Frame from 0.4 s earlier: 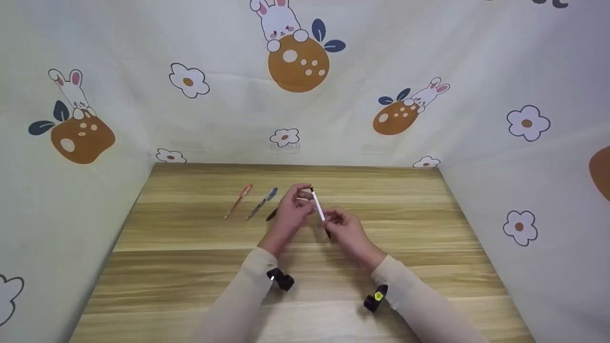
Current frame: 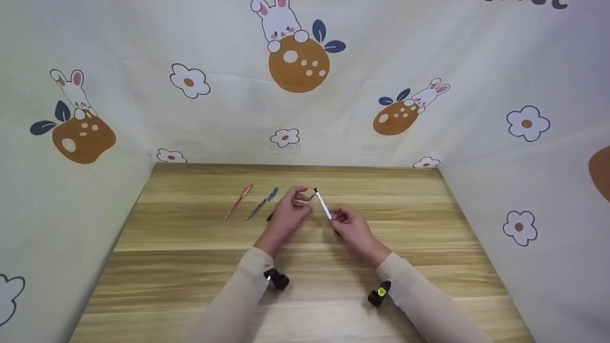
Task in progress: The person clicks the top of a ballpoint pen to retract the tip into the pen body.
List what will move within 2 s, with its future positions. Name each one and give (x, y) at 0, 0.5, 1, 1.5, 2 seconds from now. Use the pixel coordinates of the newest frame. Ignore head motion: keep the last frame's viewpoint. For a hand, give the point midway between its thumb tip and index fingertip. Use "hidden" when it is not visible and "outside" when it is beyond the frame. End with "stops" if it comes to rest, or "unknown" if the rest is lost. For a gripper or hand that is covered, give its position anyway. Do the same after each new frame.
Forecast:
white pen with black ends: (326, 211) (332, 210) (336, 207) stops
right hand: (325, 221) (331, 219) (336, 215) stops

